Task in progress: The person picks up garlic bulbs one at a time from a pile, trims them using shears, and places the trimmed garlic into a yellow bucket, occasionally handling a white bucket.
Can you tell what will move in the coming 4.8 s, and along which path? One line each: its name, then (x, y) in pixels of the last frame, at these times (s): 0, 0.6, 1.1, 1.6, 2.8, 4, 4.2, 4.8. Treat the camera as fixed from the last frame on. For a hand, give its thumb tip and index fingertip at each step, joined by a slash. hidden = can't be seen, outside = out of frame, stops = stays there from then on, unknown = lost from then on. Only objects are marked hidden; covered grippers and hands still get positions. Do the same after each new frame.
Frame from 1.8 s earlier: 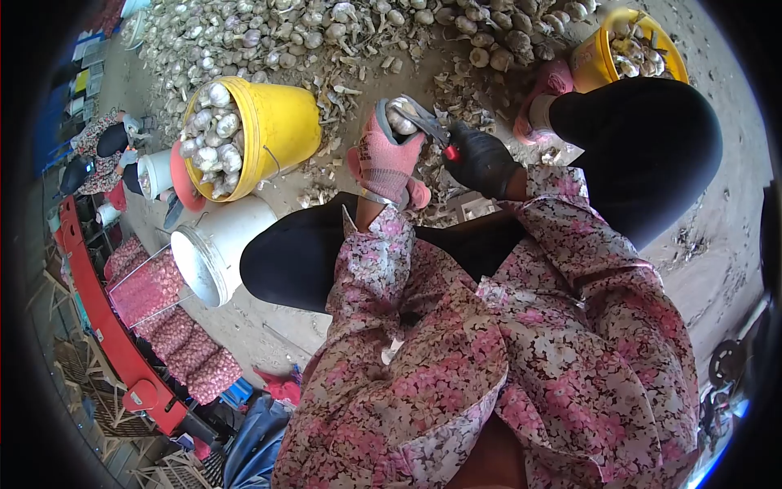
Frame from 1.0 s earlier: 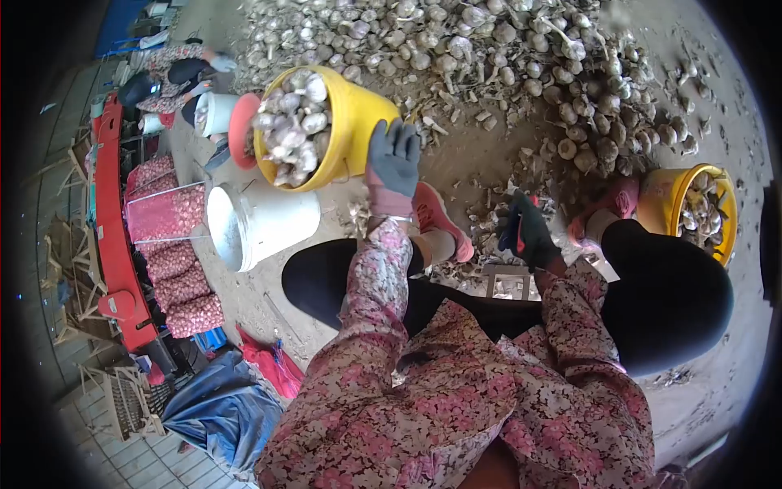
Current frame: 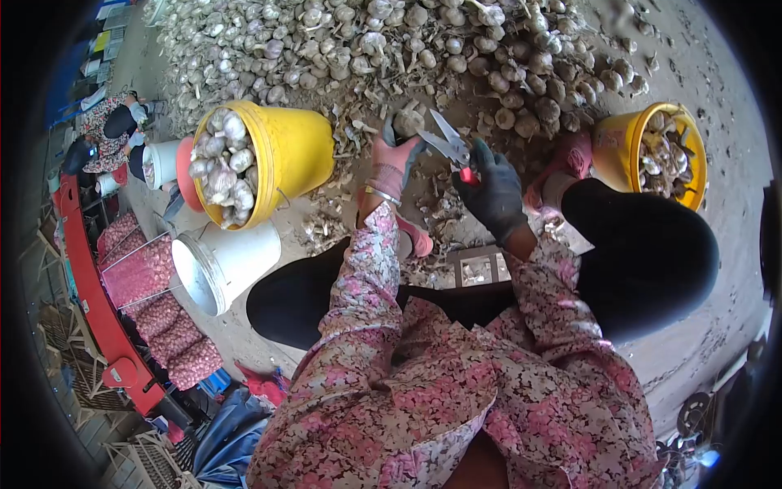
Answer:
red-handled shears: (459, 156) (459, 212) (455, 218) (473, 204) (466, 151) (460, 195) (445, 193) (467, 184)
garlic bulb: (408, 121) (422, 197) (395, 181) (378, 189) hidden hidden hidden hidden
garlic bulb: hidden hidden hidden hidden (396, 118) (417, 184) (396, 165) (359, 154)
left hand: (419, 133)/(405, 113) (441, 212)/(418, 188) (389, 187)/(397, 176) (359, 187)/(364, 178) (407, 128)/(381, 100) (421, 199)/(424, 170) (370, 168)/(399, 157) (337, 142)/(355, 130)
right hand: (460, 179)/(477, 144) (464, 227)/(470, 216) (442, 236)/(448, 223) (452, 214)/(455, 224) (454, 171)/(468, 155) (449, 212)/(456, 206) (429, 215)/(439, 199) (444, 183)/(446, 196)

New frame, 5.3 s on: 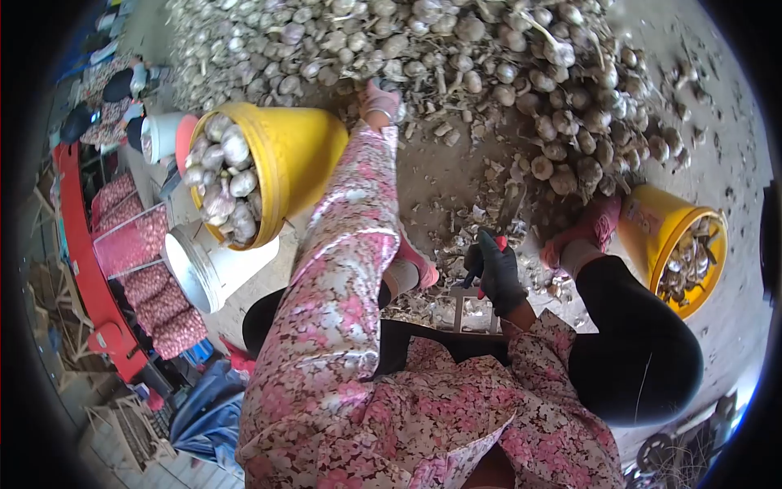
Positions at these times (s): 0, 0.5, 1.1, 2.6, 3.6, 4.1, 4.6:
red-handled shears: (502, 238) (476, 250) (483, 253) (489, 245) (486, 289) (482, 301) (482, 289)
garlic bulb: (324, 193) (248, 193) hidden hidden hidden hidden hidden
garlic bulb: hidden hidden hidden (457, 229) (465, 264) (412, 272) (445, 260)
left hand: (395, 91)/(371, 80) (219, 180)/(197, 154) (175, 213)/(163, 218) (448, 219)/(454, 210) (452, 261)/(467, 267) (413, 292)/(413, 275) (447, 278)/(443, 256)
right hand: (483, 233)/(479, 233) (454, 249)/(456, 250) (461, 253)/(458, 256) (472, 260)/(484, 245) (471, 305)/(478, 286) (472, 318)/(496, 282) (485, 304)/(503, 271)

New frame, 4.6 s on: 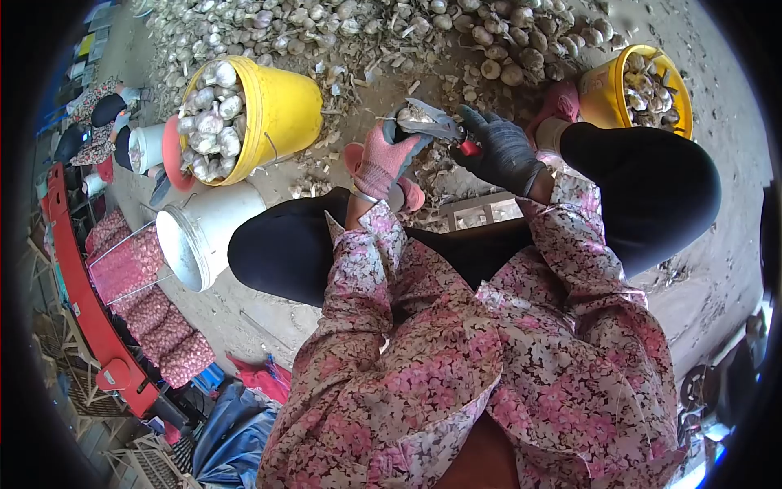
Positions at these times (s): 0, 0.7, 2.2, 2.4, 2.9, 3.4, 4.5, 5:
red-handled shears: (453, 134) (471, 135) (458, 95) (456, 120) (472, 128) (442, 152) (443, 138) (456, 115)
garlic bulb: (412, 120) (293, 122) hidden hidden hidden hidden hidden hidden
garlic bulb: hidden hidden (421, 71) (419, 96) (377, 106) (387, 125) hidden hidden
left hand: (418, 135)/(410, 120) (275, 119)/(284, 109) (424, 84)/(418, 67) (430, 112)/(419, 90) (388, 111)/(389, 100) (380, 133)/(392, 124) (188, 121)/(176, 122) (352, 34)/(341, 33)
right hand: (461, 151)/(466, 112) (453, 139)/(447, 148) (466, 115)/(481, 83) (463, 141)/(472, 117) (451, 141)/(455, 144) (428, 170)/(436, 159) (424, 145)/(424, 152) (440, 114)/(438, 127)

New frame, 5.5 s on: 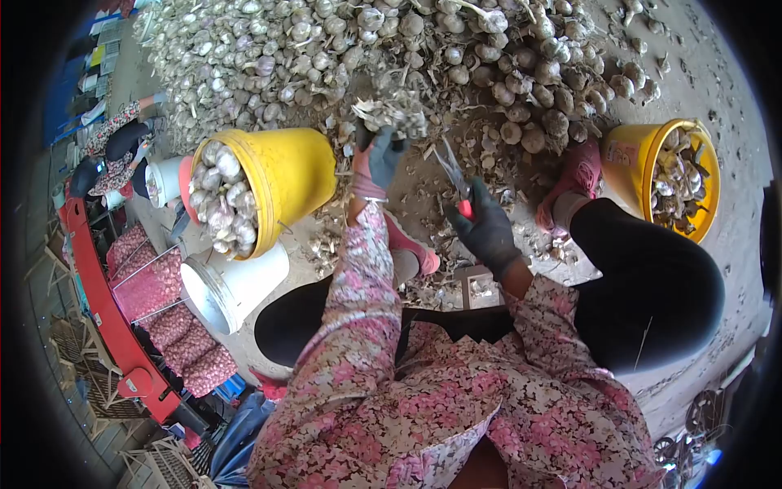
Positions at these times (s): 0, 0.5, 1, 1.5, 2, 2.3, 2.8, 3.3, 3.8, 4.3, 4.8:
red-handled shears: (459, 187) (450, 245) (459, 236) (451, 259) (462, 239) (470, 244) (470, 225) (485, 203) (469, 188) (472, 235) (459, 258)
garlic bulb: (389, 116) (418, 221) (423, 223) (407, 242) (399, 226) (263, 229) hidden hidden hidden hidden hidden
garlic bulb: hidden hidden hidden hidden hidden hidden hidden hidden (422, 151) (412, 219) (418, 237)
left hand: (394, 139)/(393, 126) (420, 244)/(405, 199) (430, 241)/(421, 210) (391, 241)/(408, 223) (399, 232)/(389, 211) (270, 243)/(250, 233) (197, 160)/(176, 143) (369, 93)/(354, 78) (424, 164)/(418, 142) (414, 226)/(419, 211) (398, 230)/(417, 219)
right hand: (452, 211)/(470, 185) (445, 271)/(461, 233) (459, 254)/(465, 243) (453, 277)/(464, 249) (441, 262)/(441, 249) (449, 243)/(445, 259) (451, 221)/(447, 235) (464, 202)/(460, 210) (469, 210)/(486, 180) (457, 261)/(465, 249) (463, 273)/(479, 241)

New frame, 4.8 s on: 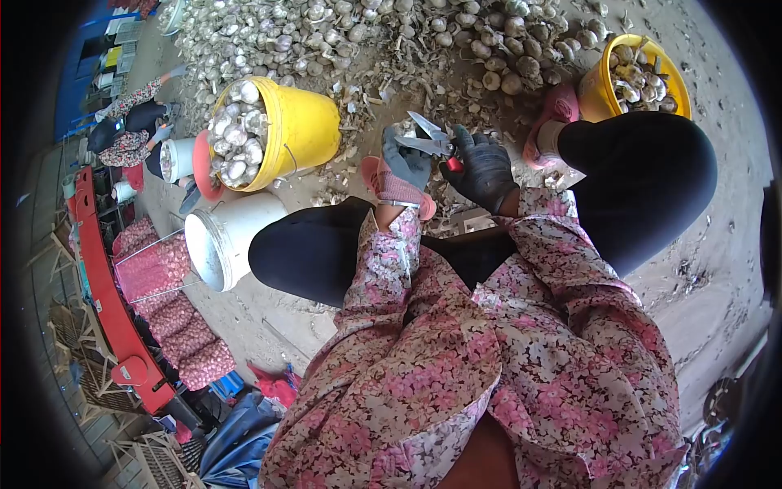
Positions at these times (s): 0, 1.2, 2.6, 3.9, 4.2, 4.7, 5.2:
red-handled shears: (444, 149) (498, 133) (445, 142) (472, 146) (495, 146) (523, 135) (489, 123)
left hand: (388, 128)/(406, 123) (436, 61)/(433, 52) (427, 131)/(407, 109) (186, 159)/(180, 163) (275, 64)/(270, 46) (520, 84)/(509, 93) (462, 100)/(451, 89)
right hand: (449, 165)/(460, 132) (484, 122)/(475, 130) (451, 163)/(464, 133) (456, 150)/(455, 160) (477, 140)/(471, 150) (505, 125)/(499, 130) (470, 128)/(476, 134)

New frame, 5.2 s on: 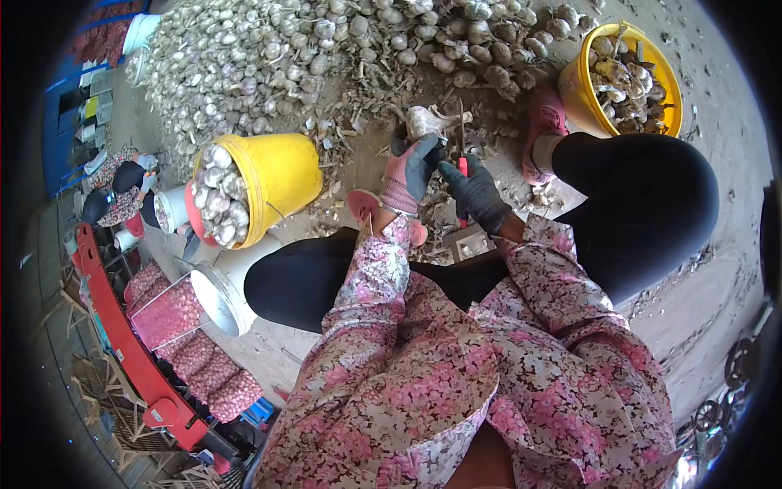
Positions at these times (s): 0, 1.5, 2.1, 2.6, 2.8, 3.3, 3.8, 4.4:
red-handled shears: (463, 155) (449, 175) (449, 170) (444, 171) (450, 169) (443, 177) (439, 159) (456, 170)
white bucket: (231, 290) (231, 290) (231, 290) (232, 291) (249, 297) (281, 329) (272, 323) (315, 351)
garlic bulb: (423, 122) (232, 191) hidden hidden hidden hidden hidden hidden
left hand: (431, 137)/(418, 123) (240, 196)/(231, 186) (180, 215)/(183, 209) (247, 301)/(240, 302) (267, 311)/(261, 311) (319, 340)/(308, 339) (285, 322)/(282, 324) (315, 351)/(315, 354)
right hand: (443, 166)/(452, 167) (431, 184)/(438, 195) (431, 177)/(434, 184) (430, 174)/(433, 188) (432, 174)/(437, 189) (425, 179)/(425, 197) (422, 162)/(420, 176) (430, 175)/(431, 187)

